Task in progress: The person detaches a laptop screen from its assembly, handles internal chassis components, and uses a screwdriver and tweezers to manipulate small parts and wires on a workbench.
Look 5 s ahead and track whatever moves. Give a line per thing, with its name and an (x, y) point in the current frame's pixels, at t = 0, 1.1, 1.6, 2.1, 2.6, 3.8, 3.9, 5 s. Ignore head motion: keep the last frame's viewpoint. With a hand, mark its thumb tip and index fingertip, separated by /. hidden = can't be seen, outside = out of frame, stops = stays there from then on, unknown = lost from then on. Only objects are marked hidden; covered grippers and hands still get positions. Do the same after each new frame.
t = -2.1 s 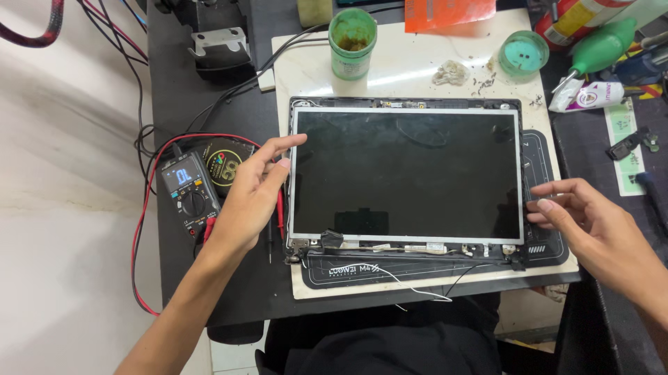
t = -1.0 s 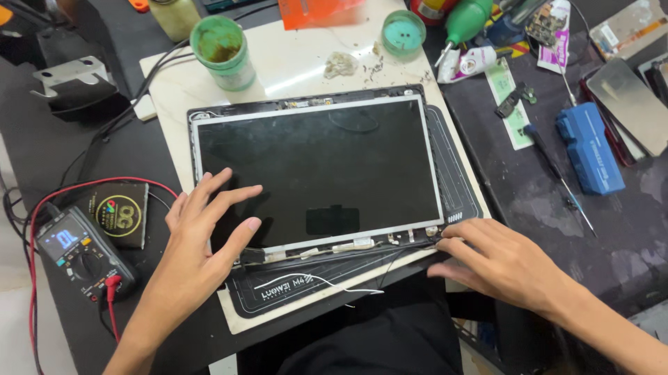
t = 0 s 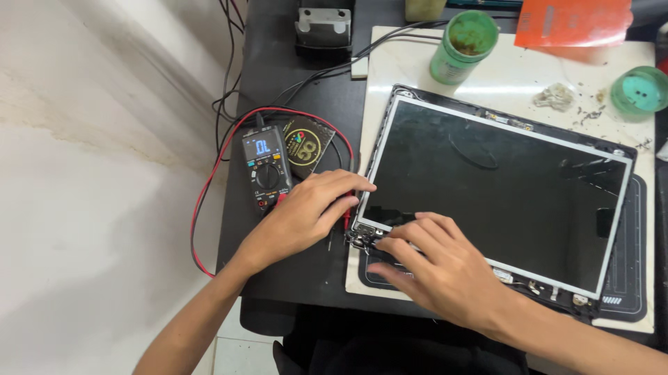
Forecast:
thin metal hinge bracket: (373, 167) (428, 152) (468, 150) (624, 247) outside outside outside outside
left hand: (355, 201)/(371, 185) (392, 216)/(407, 180) (431, 225)/(443, 207) (511, 241)/(520, 239) (591, 315)/(629, 294) outside outside outside
right hand: (374, 270)/(381, 246) (377, 256)/(393, 259) (435, 262)/(434, 249) (542, 268)/(544, 224) outside outside outside outside

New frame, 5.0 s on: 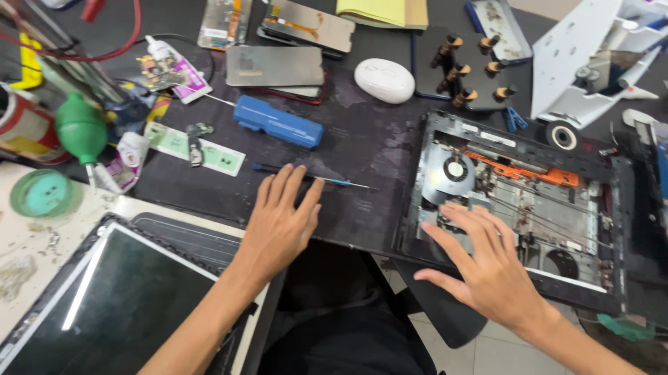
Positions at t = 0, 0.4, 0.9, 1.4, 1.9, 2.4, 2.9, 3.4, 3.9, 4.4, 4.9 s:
blue precision screwdriver: (315, 178) (315, 178) (315, 178) (315, 178) (315, 178) (315, 178) (315, 178) (315, 178) (315, 178) (315, 178) (311, 163)
white desk organizer: (595, 60) (595, 60) (595, 60) (595, 60) (595, 60) (595, 60) (595, 60) (595, 60) (593, 58) (620, 22) (623, 18)
black screen bezel frame: (517, 208) (511, 207) (514, 199) (511, 201) (516, 199) (517, 201) (508, 203) (493, 197) stops
left hand: (316, 209)/(317, 179) (305, 209)/(310, 181) (307, 209)/(311, 182) (307, 208)/(310, 180) (306, 206)/(310, 178) (306, 209)/(310, 179) (302, 212)/(306, 184) (300, 213)/(306, 183) (300, 207)/(306, 175) (300, 197)/(310, 172) (282, 187)/(306, 156)
right hand: (421, 276)/(432, 225) (466, 284)/(475, 250) (469, 283)/(485, 241) (461, 285)/(485, 249) (471, 283)/(491, 245) (478, 282)/(493, 250) (480, 284)/(481, 253) (498, 248)/(534, 216) (544, 84)/(639, 63) (553, 57)/(643, 37) (563, 73)/outside

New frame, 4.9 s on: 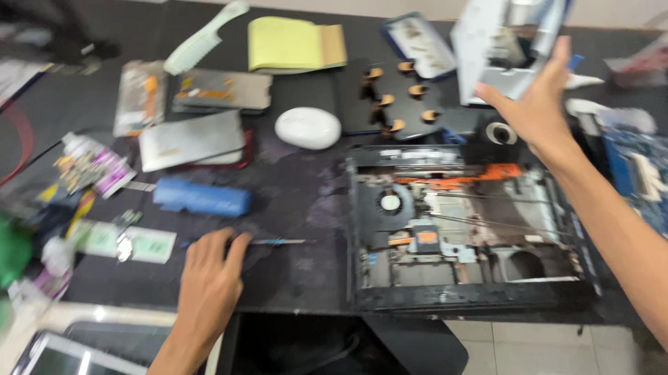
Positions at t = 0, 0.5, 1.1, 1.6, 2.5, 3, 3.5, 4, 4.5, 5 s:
laptop LCD panel: (78, 361) (78, 361) (78, 361) (78, 361) (78, 361) (78, 361) (78, 361) outside outside outside
black laptop lid housing: (78, 356) (78, 356) (78, 356) (78, 356) (78, 356) (78, 356) (78, 356) outside outside outside
blue precision screwdriver: (248, 242) (212, 287) (214, 343) (191, 355) (196, 273) (199, 280) stops
left hand: (228, 268)/(245, 233) (223, 327)/(219, 309) (199, 367)/(211, 349) outside/(185, 352) outside outside outside outside outside outside
right hand: (481, 96)/(565, 37) (277, 310)/(262, 282) outside/(238, 359) outside/(228, 369) (209, 304)/(199, 275) outside outside outside outside (183, 370)/(167, 355)

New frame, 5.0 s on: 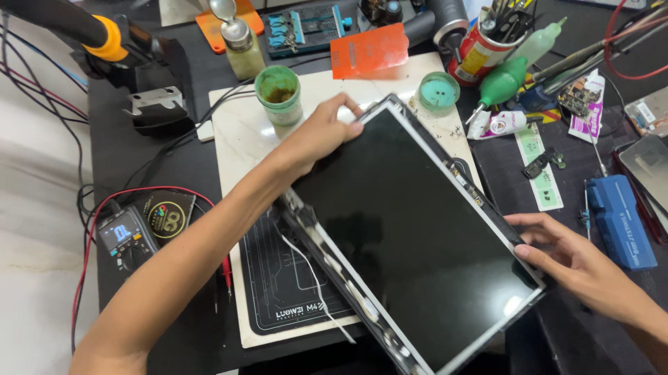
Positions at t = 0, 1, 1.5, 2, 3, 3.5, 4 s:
laptop LCD panel: (412, 240) (397, 220) (399, 221) stops
black laptop lid housing: (407, 244) (392, 221) (393, 223) stops
left hand: (360, 127)/(361, 118) (382, 115)/(379, 104) (369, 205)/(381, 186) (323, 283)/(327, 265) (321, 295)/(333, 268) stops
right hand: (515, 251)/(505, 226) (500, 246)/(490, 227) (490, 257)/(473, 229) (492, 232)/(474, 232) stops

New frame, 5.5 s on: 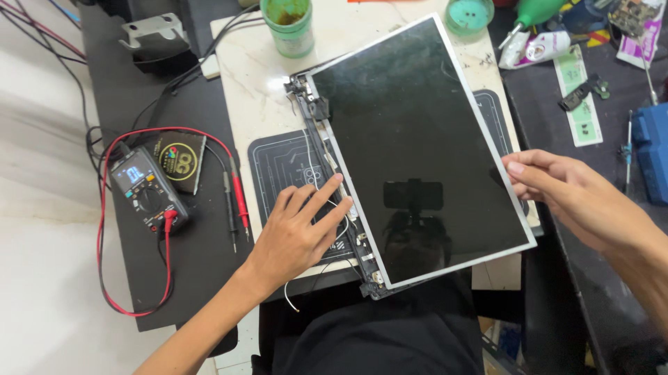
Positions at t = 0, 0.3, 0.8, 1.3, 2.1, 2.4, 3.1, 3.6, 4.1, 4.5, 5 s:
laptop LCD panel: (420, 156) (425, 155) (421, 155) (369, 158) (284, 201) (278, 202) (262, 204) (256, 202) stops
left hand: (334, 227)/(347, 198) (333, 228)/(346, 200) (334, 223)/(341, 202) (312, 211)/(307, 140) (274, 241)/(235, 163) (256, 237)/(235, 174) (223, 248)/(203, 180) (216, 248)/(199, 182) (219, 250)/(201, 180) (211, 246)/(196, 178) (215, 248)/(204, 179)
right hand: (518, 168)/(497, 168) (524, 166)/(501, 156) (513, 199)/(496, 171) (453, 229)/(397, 194) (381, 208)/(354, 192) (367, 213)/(348, 199) (350, 207)/(336, 201) (341, 210)/(335, 214) (336, 215)/(344, 217) stops

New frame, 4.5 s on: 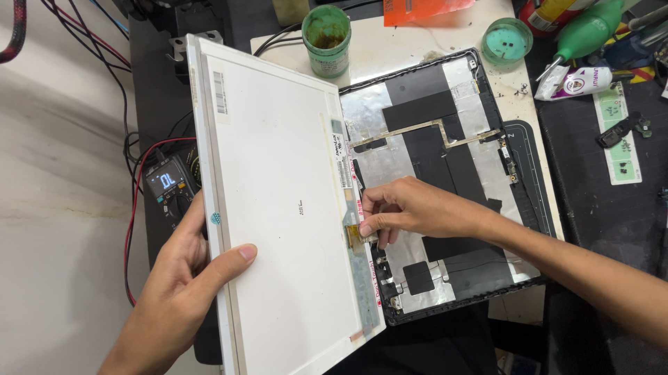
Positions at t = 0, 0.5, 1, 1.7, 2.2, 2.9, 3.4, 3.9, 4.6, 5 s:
laptop LCD panel: (287, 208) (289, 207) (290, 208) (291, 207) (288, 205) (260, 198) (293, 181) (471, 205) outside hidden
left hand: (248, 250)/(237, 183) (252, 252)/(244, 184) (250, 251)/(239, 189) (251, 256)/(243, 185) (246, 249)/(234, 188) (197, 247)/(175, 186) (223, 223)/(205, 160) (421, 232)/(420, 137) outside outside
right hand: (362, 229)/(369, 231) (363, 230)/(371, 233) (365, 228)/(372, 231) (367, 227)/(371, 230) (368, 228)/(371, 233) (372, 212)/(369, 226) (392, 225)/(365, 201) (565, 348)/(577, 296) outside unknown

